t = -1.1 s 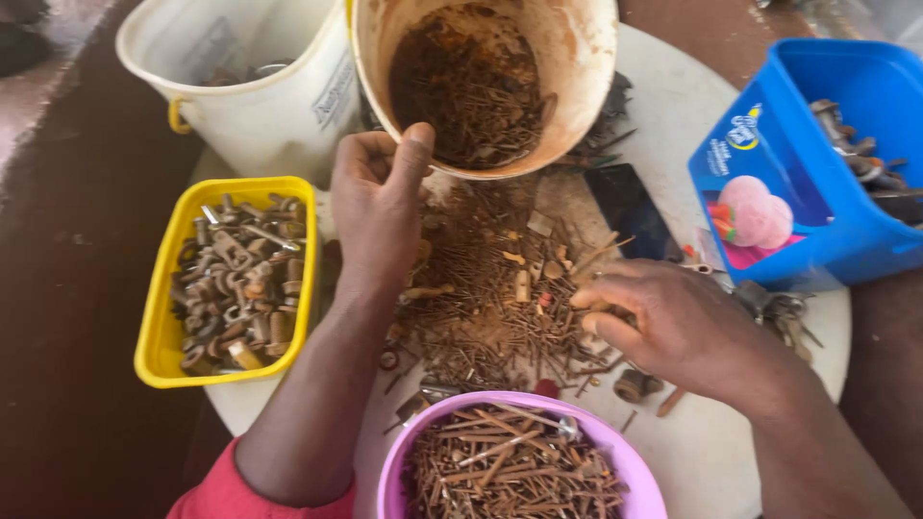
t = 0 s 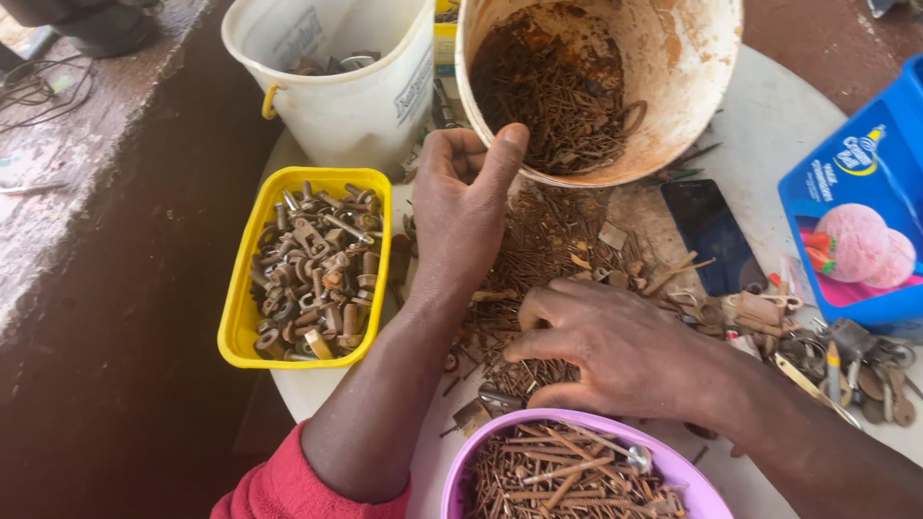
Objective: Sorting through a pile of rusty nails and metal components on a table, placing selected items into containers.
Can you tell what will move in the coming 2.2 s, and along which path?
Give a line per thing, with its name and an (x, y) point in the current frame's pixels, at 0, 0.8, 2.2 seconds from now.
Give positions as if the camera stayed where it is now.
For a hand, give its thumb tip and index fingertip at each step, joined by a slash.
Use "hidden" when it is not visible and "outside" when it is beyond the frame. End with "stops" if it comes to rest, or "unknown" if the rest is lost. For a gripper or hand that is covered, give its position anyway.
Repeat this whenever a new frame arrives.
bunch of small rusty nails: (539, 369) (564, 336) (562, 315)
right hand: (528, 409)/(505, 356) (550, 396)/(524, 290) (560, 339)/(526, 294)

